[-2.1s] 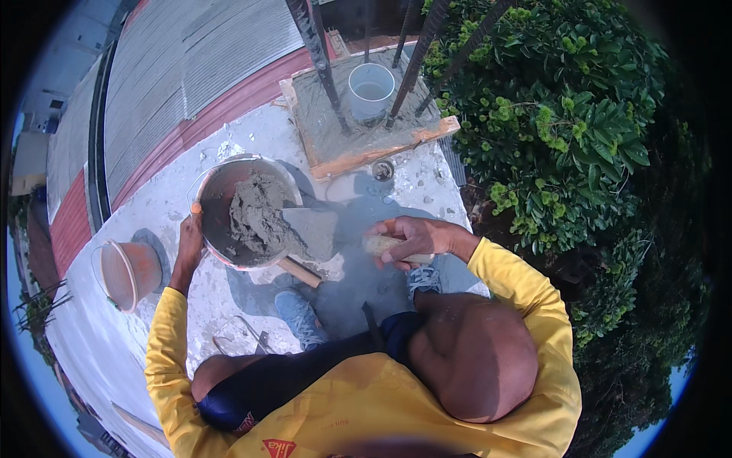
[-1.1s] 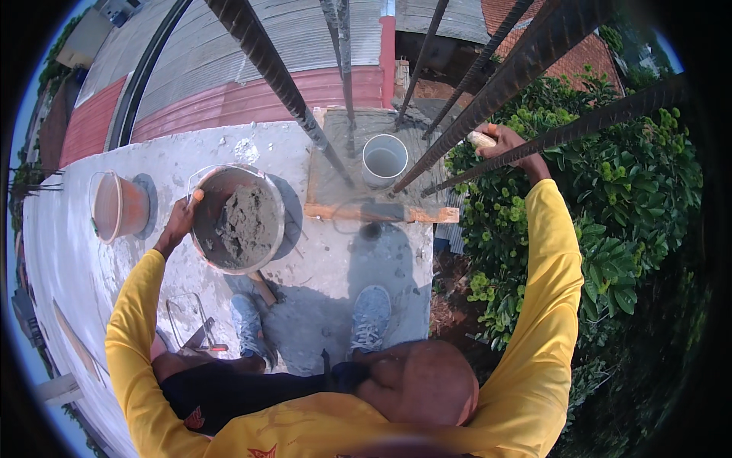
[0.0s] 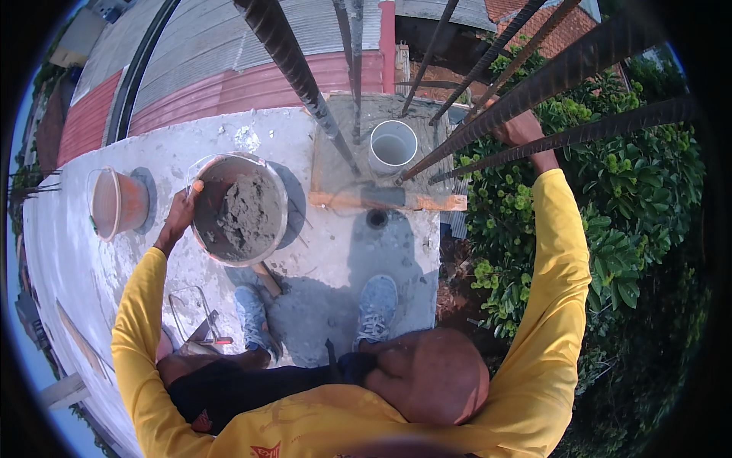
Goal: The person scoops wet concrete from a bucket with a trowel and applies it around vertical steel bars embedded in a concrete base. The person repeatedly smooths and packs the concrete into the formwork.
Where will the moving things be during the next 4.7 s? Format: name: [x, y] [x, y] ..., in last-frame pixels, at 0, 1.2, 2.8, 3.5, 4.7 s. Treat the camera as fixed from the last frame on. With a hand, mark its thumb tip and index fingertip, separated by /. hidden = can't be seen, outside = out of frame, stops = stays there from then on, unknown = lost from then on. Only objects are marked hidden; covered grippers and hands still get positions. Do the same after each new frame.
bucket of wet concrete: [239, 210] [239, 210] [235, 210] [224, 207] [214, 200]
steel trowel with wooden handle: [467, 112] [460, 114] [465, 112] [485, 197] [463, 200]
left hand: [197, 183]/[204, 193] [198, 183]/[204, 192] [196, 184]/[203, 192] [189, 183]/[195, 196] [182, 177]/[183, 190]
right hand: [490, 119]/[477, 101] [485, 127]/[477, 112] [490, 122]/[492, 127] [500, 198]/[500, 205] [467, 214]/[465, 217]

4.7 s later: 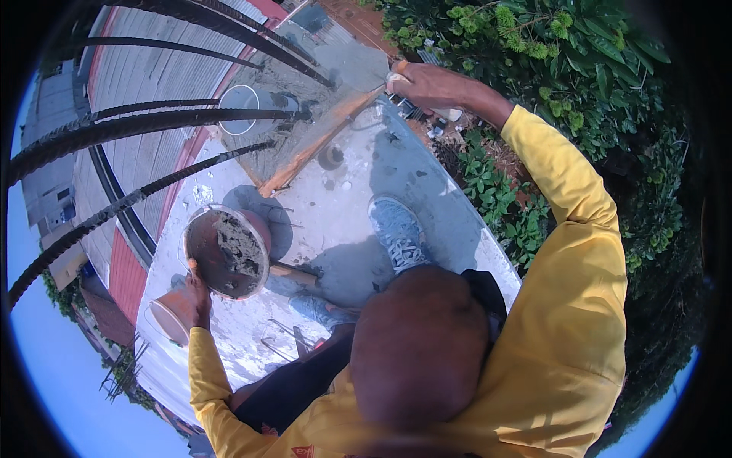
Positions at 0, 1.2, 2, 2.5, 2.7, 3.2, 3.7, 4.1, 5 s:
bucket of wet concrete: [226, 252] [240, 242] [241, 239] [241, 240] [239, 241] [239, 241] [238, 242] [238, 240] [233, 244]
steel trowel with wooden handle: [375, 74] [416, 105] [411, 120] [432, 95] [423, 100] [417, 119] [416, 114] [419, 97] [393, 91]
right hand: [388, 84]/[398, 86] [432, 125]/[427, 128] [438, 134]/[444, 136] [446, 114]/[455, 117] [441, 117]/[451, 119] [427, 148]/[442, 134] [428, 143]/[439, 129] [428, 120]/[441, 115] [411, 106]/[421, 117]

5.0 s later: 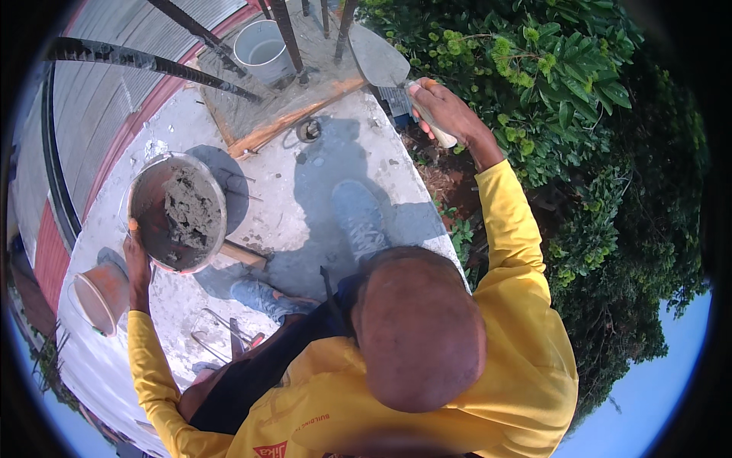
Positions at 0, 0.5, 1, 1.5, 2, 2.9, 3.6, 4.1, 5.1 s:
bucket of wet concrete: [177, 213] [185, 211] [195, 201] [195, 200] [193, 201] [193, 201] [196, 197] [195, 199] [188, 205]
steel trowel with wooden handle: [398, 78] [423, 120] [397, 113] [348, 148] [326, 148] [317, 140] [323, 154] [335, 131] [223, 176]
left hand: [134, 223]/[145, 225] [133, 222]/[149, 228] [141, 218]/[155, 223] [141, 216]/[155, 218] [139, 216]/[154, 222] [138, 216]/[153, 217] [143, 214]/[155, 214] [141, 216]/[154, 216] [138, 219]/[154, 220]
right hand: [412, 93]/[414, 106] [419, 153]/[428, 140] [398, 154]/[405, 135] [361, 178]/[363, 175] [337, 150]/[325, 170] [320, 154]/[314, 170] [335, 178]/[344, 177] [349, 145]/[366, 151] [231, 188]/[242, 198]

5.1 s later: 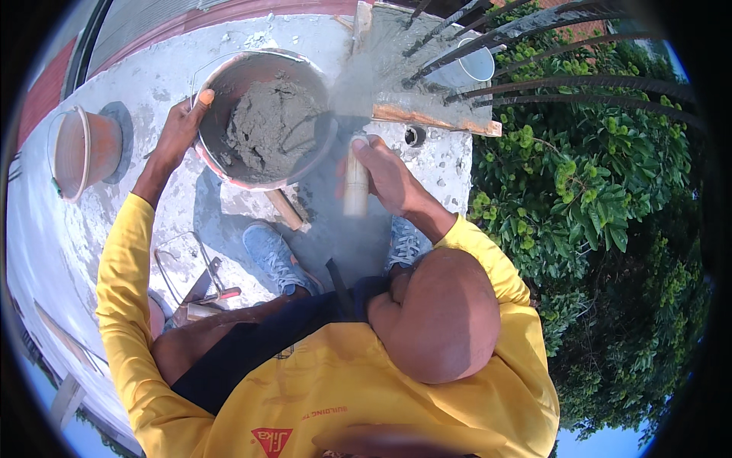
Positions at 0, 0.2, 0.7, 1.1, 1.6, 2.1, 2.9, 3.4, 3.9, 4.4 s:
bucket of wet concrete: [264, 119] [234, 122] [225, 124] [223, 125] [225, 124] [225, 122] [232, 84] [251, 83] [232, 79] [222, 79]
steel trowel with wooden handle: [356, 123] [341, 106] [357, 96] [337, 114] [327, 127] [356, 90] [316, 89] [275, 120] [300, 106] [374, 65]
left hand: [206, 93]/[212, 108] [178, 97]/[186, 114] [167, 101]/[182, 113] [165, 106]/[179, 115] [166, 105]/[182, 112] [166, 101]/[181, 111] [198, 55]/[201, 62] [221, 49]/[218, 53] [183, 45]/[188, 61] [176, 50]/[184, 65]
right hand: [361, 139]/[351, 153] [339, 117]/[332, 134] [359, 108]/[349, 131] [326, 125]/[322, 147] [329, 132]/[321, 150] [351, 103]/[348, 118] [344, 131]/[353, 115] [305, 135]/[307, 126] [329, 138]/[322, 124] [381, 85]/[370, 82]

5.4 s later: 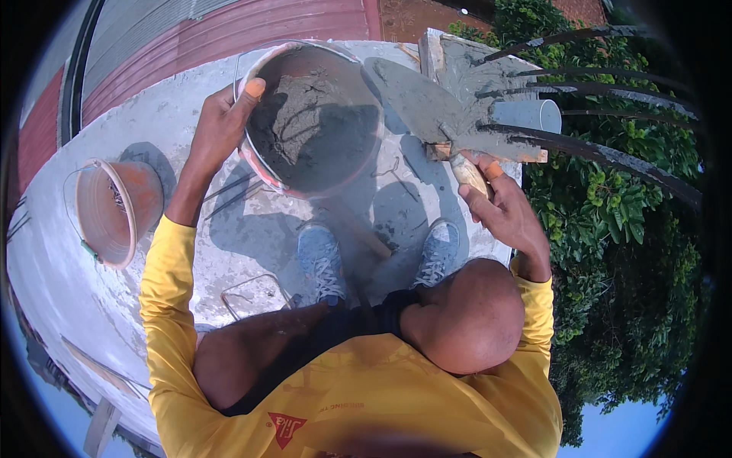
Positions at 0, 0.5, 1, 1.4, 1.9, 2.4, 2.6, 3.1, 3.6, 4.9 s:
bucket of wet concrete: [311, 120] [335, 137] [330, 132] [330, 135] [325, 132] [327, 130] [320, 126] [285, 120] stops
steel trowel with wooden handle: [438, 132] [378, 152] [374, 174] [371, 173] [383, 167] [377, 182] [377, 185] [447, 111] [441, 71] [432, 49]
left hand: [260, 84]/[262, 96] [310, 102]/[303, 91] [296, 96]/[289, 93] [298, 100]/[287, 100] [285, 96]/[278, 100] [281, 92]/[273, 102] [265, 89]/[265, 101] [217, 90]/[230, 105] [217, 93]/[227, 110] [215, 98]/[225, 115]
right hand: [464, 182]/[459, 158] [420, 195]/[420, 182] [419, 209]/[407, 189] [409, 206]/[395, 185] [429, 198]/[411, 178] [432, 213]/[418, 197] [424, 211]/[404, 196] [448, 156]/[444, 144] [452, 76]/[436, 74] [422, 35]/[407, 34]

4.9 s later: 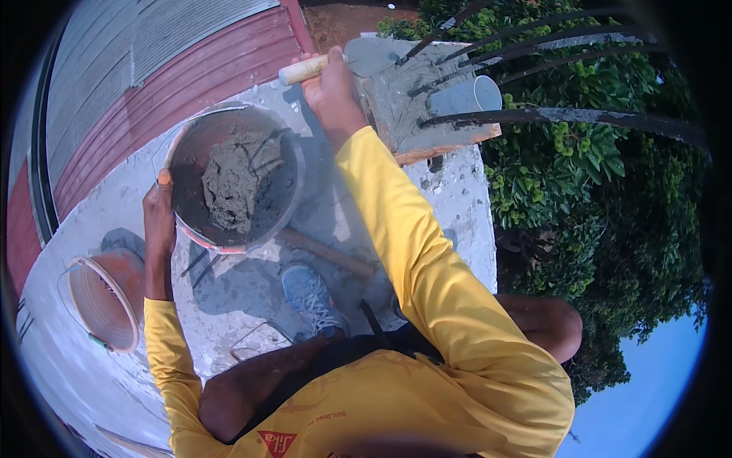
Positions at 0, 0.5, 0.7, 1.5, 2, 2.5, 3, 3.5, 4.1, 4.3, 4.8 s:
steel trowel with wooden handle: [352, 60] [366, 44] [327, 57] [338, 50] [343, 74] [341, 72] [388, 99] [404, 95] [398, 129] [404, 178] [388, 191]
right hand: [338, 49]/[324, 52] [356, 27]/[343, 32] [313, 45]/[299, 49] [323, 36]/[308, 40] [343, 76]/[330, 86] [343, 73]/[329, 85] [386, 111]/[387, 121] [406, 110]/[414, 116] [404, 140]/[400, 153] [412, 188]/[404, 198] [394, 200]/[382, 211]

